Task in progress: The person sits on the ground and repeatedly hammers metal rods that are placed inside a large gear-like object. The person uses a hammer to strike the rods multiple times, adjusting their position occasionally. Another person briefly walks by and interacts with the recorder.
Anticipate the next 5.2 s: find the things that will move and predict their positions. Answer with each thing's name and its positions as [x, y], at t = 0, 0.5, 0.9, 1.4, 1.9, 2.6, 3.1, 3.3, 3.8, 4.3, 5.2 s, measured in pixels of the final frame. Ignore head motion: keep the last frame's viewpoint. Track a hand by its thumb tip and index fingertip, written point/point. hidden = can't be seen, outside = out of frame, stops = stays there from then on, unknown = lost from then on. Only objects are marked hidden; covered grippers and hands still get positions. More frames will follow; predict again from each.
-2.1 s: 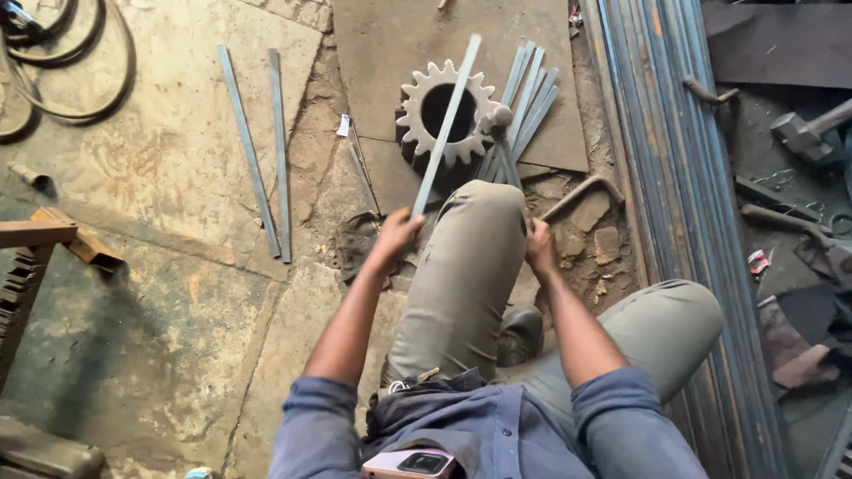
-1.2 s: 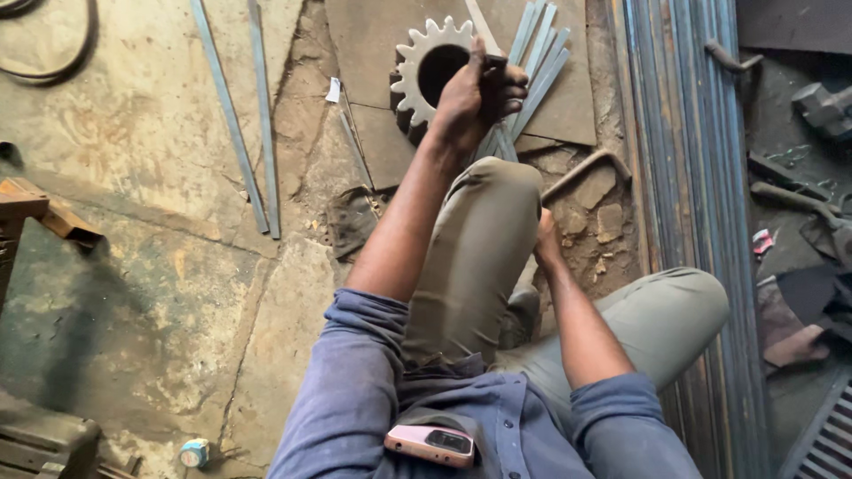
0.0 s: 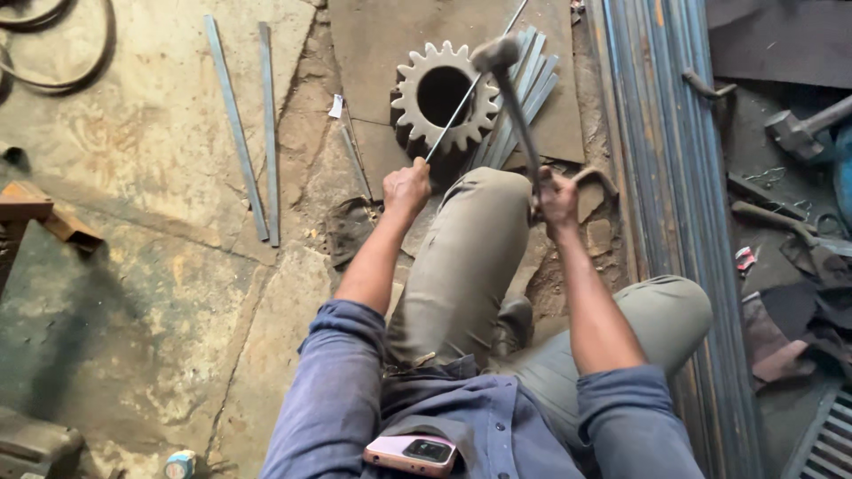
steel-handled hammer: [518, 120] [530, 75] [519, 139] [527, 185] [530, 178] [538, 173] [540, 174] [536, 170] stops
flat metal strip: [474, 82] [415, 169] [438, 162] [507, 73] stops
flat metal strip: [237, 128] [237, 128] [237, 128] [237, 128] [193, 140] [206, 118] [228, 111] [234, 108] [283, 125] [402, 76] [408, 87]
flat metal strip with dark tip: [269, 133] [269, 133] [269, 133] [269, 133] [229, 133] [244, 122] [250, 114] [254, 107] [290, 125] [297, 114] [297, 114]
left hand: [425, 169]/[418, 174] [365, 256]/[368, 274] [388, 243]/[384, 263] [390, 211]/[383, 204] [263, 231]/[233, 227] [260, 220]/[228, 209] [278, 210]/[252, 203] [296, 198]/[275, 195] [325, 169]/[317, 163] [370, 154]/[369, 150] [362, 164]/[368, 166]
right hand: [544, 170]/[536, 192] [538, 137]/[527, 157] [536, 186]/[526, 204] [529, 216]/[529, 232] [540, 214]/[543, 220] [557, 198]/[572, 188] [554, 201]/[566, 195] [546, 200]/[561, 195] [542, 203]/[552, 200] stops

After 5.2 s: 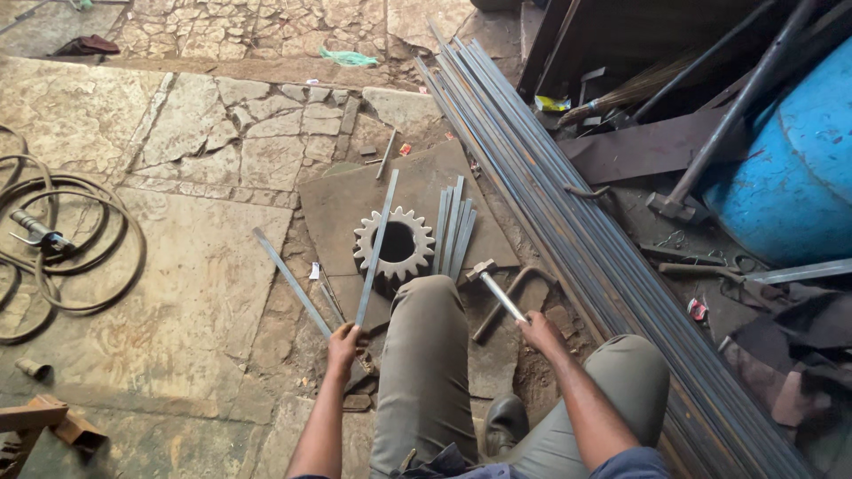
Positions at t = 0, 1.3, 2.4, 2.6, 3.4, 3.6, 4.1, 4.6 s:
steel-handled hammer: [501, 295] [511, 325] [463, 245] [459, 252] [455, 267] [450, 272] [457, 266] [475, 180]
flat metal strip: [377, 247] [412, 232] [414, 267] [405, 276] [399, 294] [396, 242] [389, 249] [392, 280]
left hand: [359, 318]/[365, 321] [417, 268]/[425, 270] [395, 319]/[395, 326] [384, 333]/[385, 342] [372, 370]/[372, 378] [379, 329]/[383, 334] [377, 305]/[379, 322] [374, 359]/[380, 376]
right hand: [514, 317]/[524, 314] [516, 335]/[504, 345] [487, 283]/[487, 283] [483, 287]/[485, 283] [485, 306]/[486, 307] [489, 314]/[490, 313] [489, 311]/[490, 331] [471, 223]/[464, 226]

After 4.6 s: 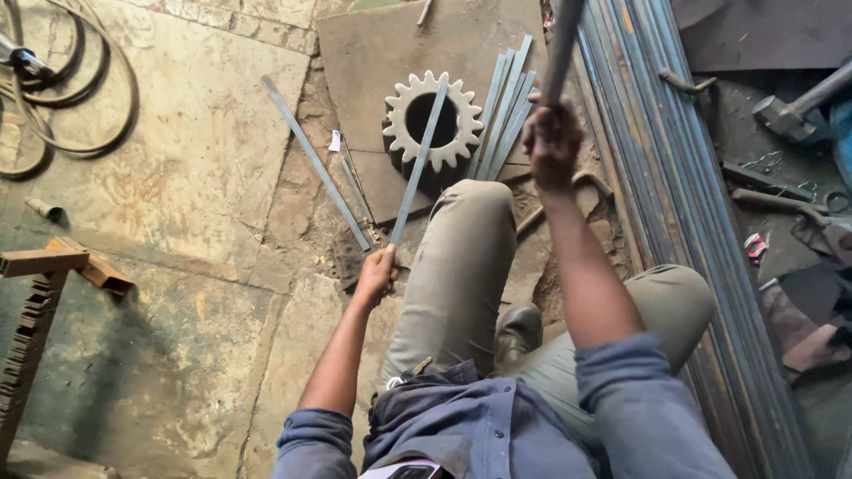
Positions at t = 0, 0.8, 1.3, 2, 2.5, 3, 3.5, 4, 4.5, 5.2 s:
steel-handled hammer: [562, 47] [485, 168] [487, 177] [520, 146] [483, 140] [530, 91] [488, 140] [476, 137] [470, 131] [475, 138]
flat metal strip: [419, 165] [444, 102] [450, 65] [445, 103] [448, 106] [427, 153] [411, 147] [419, 133] [428, 119] [416, 130]
left hand: [391, 246]/[395, 263] [442, 141]/[459, 143] [453, 91]/[480, 98] [422, 185]/[416, 187] [425, 190]/[428, 206] [382, 237]/[382, 233] [378, 225]/[370, 222] [420, 107]/[428, 92] [400, 191]/[394, 202] [393, 215]/[397, 225]
right hand: [542, 115]/[528, 114] [507, 241]/[515, 224] [509, 242]/[516, 228] [539, 210]/[530, 231] [516, 181]/[516, 198] [539, 163]/[530, 178] [512, 202]/[518, 214] [502, 204]/[506, 208] [498, 200]/[504, 205] [500, 185]/[505, 203]

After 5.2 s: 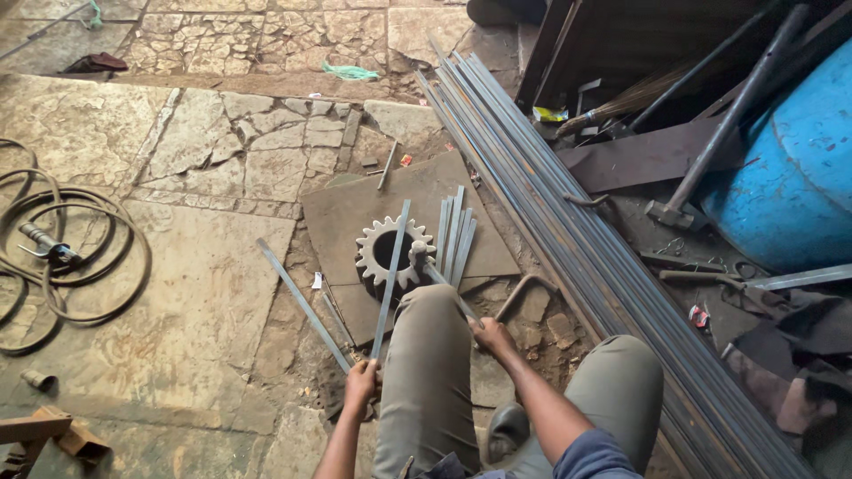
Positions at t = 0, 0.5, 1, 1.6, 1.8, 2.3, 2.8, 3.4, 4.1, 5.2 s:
steel-handled hammer: [441, 281] [445, 288] [450, 302] [455, 306] [453, 303] stops
flat metal strip: [391, 279] [399, 242] [423, 223] [429, 222] stops
left hand: [377, 354]/[382, 364] [387, 290]/[390, 295] [434, 235]/[439, 245] [448, 241]/[450, 248] [446, 241]/[449, 248] [442, 240]/[448, 243] [438, 238]/[445, 245] [435, 239]/[444, 245] [438, 237]/[445, 242] [439, 237]/[448, 249]

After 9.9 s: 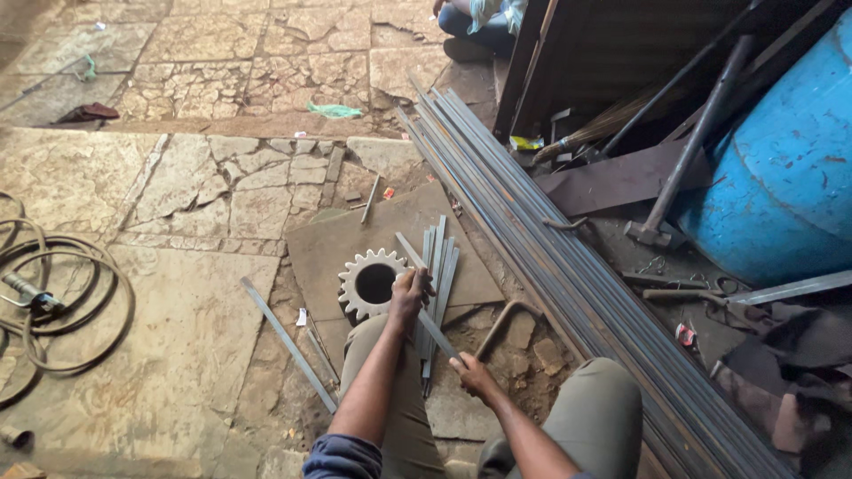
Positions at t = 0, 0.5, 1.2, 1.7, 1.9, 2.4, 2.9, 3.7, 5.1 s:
steel-handled hammer: [437, 334] [438, 335] [436, 333] [435, 333] [435, 333] [436, 333] [486, 338] [501, 353] [501, 353]
flat metal strip: [410, 251] [411, 252] [408, 253] [407, 253] [407, 253] [408, 254] [406, 255] [409, 261] [390, 274]
left hand: [423, 269]/[431, 280] [421, 270]/[429, 279] [417, 271]/[429, 275] [413, 270]/[426, 272] [415, 270]/[426, 274] [418, 270]/[428, 274] [416, 271]/[425, 275] [419, 276]/[430, 282] [347, 324]/[356, 327]
right hand: [449, 357]/[452, 366] [449, 357]/[454, 367] [450, 357]/[452, 365] [449, 358]/[452, 366] [450, 359]/[453, 367] [451, 356]/[454, 368] [475, 352]/[479, 368] [621, 104]/[591, 99] [627, 291]/[623, 286]

